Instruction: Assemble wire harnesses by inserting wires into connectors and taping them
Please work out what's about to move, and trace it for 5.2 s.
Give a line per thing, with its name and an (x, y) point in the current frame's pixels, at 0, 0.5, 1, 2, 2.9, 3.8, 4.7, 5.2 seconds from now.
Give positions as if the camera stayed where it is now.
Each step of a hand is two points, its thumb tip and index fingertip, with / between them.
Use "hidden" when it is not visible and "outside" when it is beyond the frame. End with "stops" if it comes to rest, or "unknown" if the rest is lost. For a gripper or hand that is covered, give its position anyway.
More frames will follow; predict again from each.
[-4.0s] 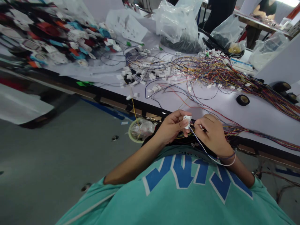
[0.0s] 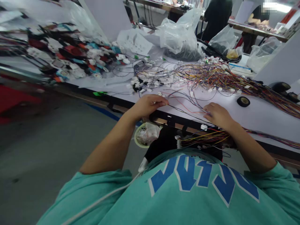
thin dark wires: hidden hidden (203, 103) (194, 99) (206, 95) (211, 93) (201, 93) (197, 81)
left hand: (166, 103)/(168, 105) (163, 107)/(166, 111) (164, 107)/(168, 110) (166, 107)/(170, 109) (199, 112)/(199, 114) (214, 112)/(213, 109) (187, 72)/(187, 71) (177, 73)/(178, 74)
right hand: (204, 116)/(202, 111) (199, 120)/(197, 121) (205, 100)/(203, 100) (193, 95)/(193, 96) (203, 85)/(207, 86) (208, 80)/(212, 85) (219, 107)/(217, 110) (207, 94)/(207, 103)

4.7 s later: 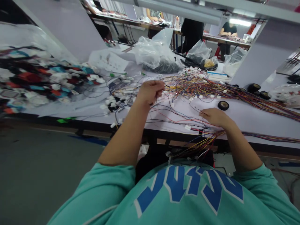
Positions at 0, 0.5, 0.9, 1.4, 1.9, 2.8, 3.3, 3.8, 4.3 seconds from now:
thin dark wires: (180, 103) (173, 93) (157, 107) (156, 115) (156, 115) (156, 108) (156, 108) (156, 108) (165, 108)
left hand: (164, 85)/(162, 85) (152, 87)/(154, 88) (151, 102)/(154, 108) (155, 110)/(155, 116) (156, 115)/(157, 116) (135, 109)/(141, 107) (133, 108)/(137, 106) (134, 104)/(138, 101) (131, 105)/(131, 110)
right hand: (201, 114)/(200, 116) (183, 106)/(185, 114) (159, 110)/(163, 114) (155, 119)/(156, 122) (155, 119)/(157, 118) (162, 113)/(165, 112) (162, 114)/(164, 112) (162, 114)/(164, 112) (164, 110)/(170, 109)

